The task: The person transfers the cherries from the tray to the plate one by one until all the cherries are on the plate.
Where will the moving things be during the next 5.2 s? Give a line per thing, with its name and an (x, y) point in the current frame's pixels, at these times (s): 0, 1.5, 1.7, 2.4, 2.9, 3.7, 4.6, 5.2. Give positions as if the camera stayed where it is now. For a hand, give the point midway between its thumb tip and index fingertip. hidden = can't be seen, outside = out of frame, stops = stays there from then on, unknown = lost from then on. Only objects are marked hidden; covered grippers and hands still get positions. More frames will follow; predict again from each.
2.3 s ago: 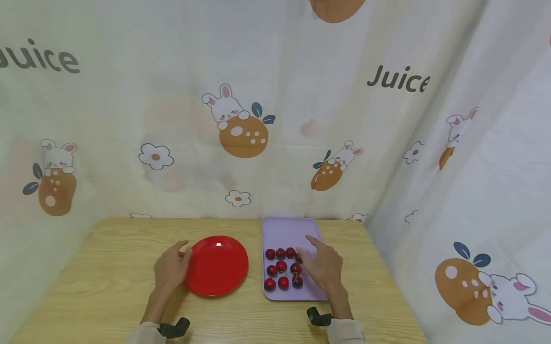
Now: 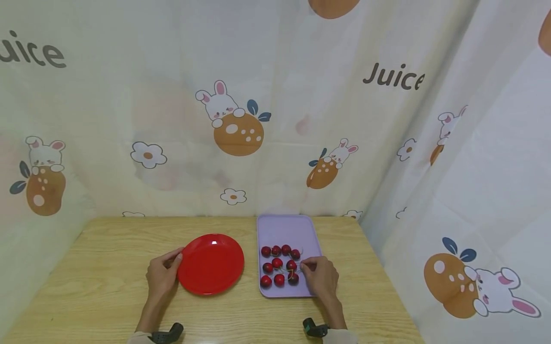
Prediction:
right hand: (309, 261) (313, 260) (315, 259) (318, 259) stops

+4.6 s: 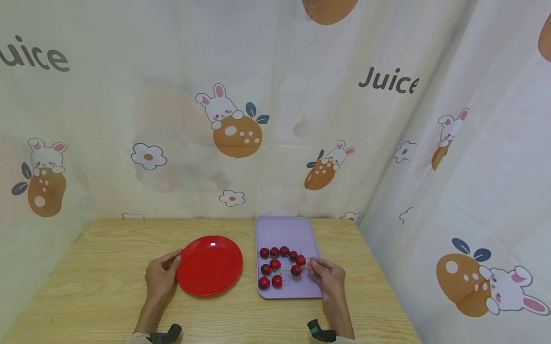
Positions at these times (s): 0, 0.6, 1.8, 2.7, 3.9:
pair of cherries, one red and one dark: (299, 266) (297, 264) (286, 265) (280, 264) (271, 267)
right hand: (319, 257) (318, 256) (307, 256) (301, 256) (293, 257)

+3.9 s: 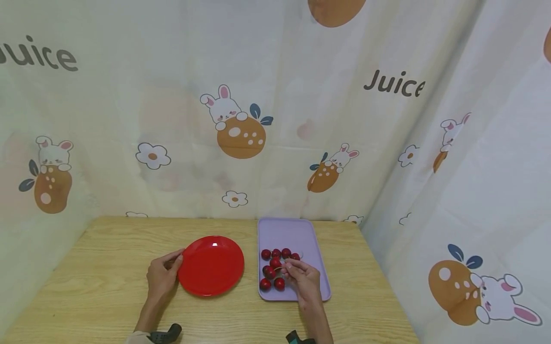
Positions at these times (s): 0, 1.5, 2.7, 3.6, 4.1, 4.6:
pair of cherries, one red and one dark: (273, 269) (261, 267) (252, 267) (244, 267) (240, 269) (236, 270)
right hand: (294, 259) (282, 257) (274, 256) (266, 257) (262, 258) (259, 258)

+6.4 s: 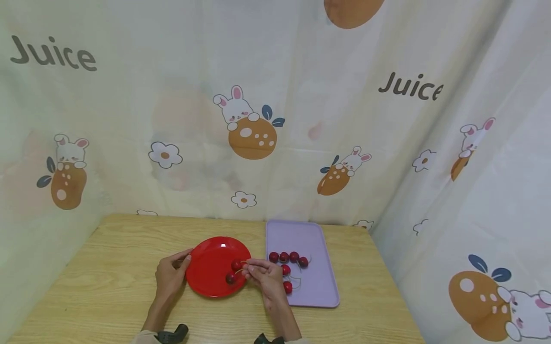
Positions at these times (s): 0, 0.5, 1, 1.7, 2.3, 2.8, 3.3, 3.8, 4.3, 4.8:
pair of cherries, one red and one dark: (234, 272) (228, 269) (224, 269) (223, 267) (216, 268) (213, 269) (209, 270) (206, 270) stops
right hand: (257, 260) (252, 257) (248, 256) (246, 254) (240, 254) (236, 255) (232, 255) (229, 255) stops

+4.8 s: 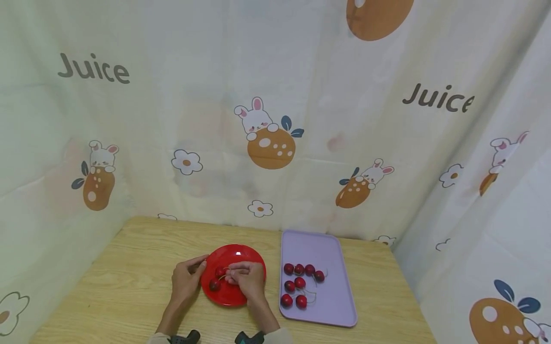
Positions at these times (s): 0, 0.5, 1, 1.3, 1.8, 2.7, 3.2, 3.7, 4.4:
right hand: (240, 265) (241, 268) (240, 268) (241, 268) (243, 267) (282, 259) (311, 260) (330, 268) (332, 282)

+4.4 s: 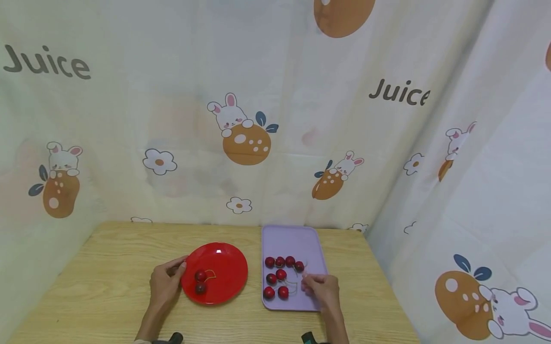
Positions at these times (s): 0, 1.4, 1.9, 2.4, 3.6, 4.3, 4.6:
pair of bright red cherries: (282, 284) (283, 284) (284, 284) (285, 284) (292, 278) stops
right hand: (312, 272) (301, 276) (302, 276) (304, 277) (311, 272) stops

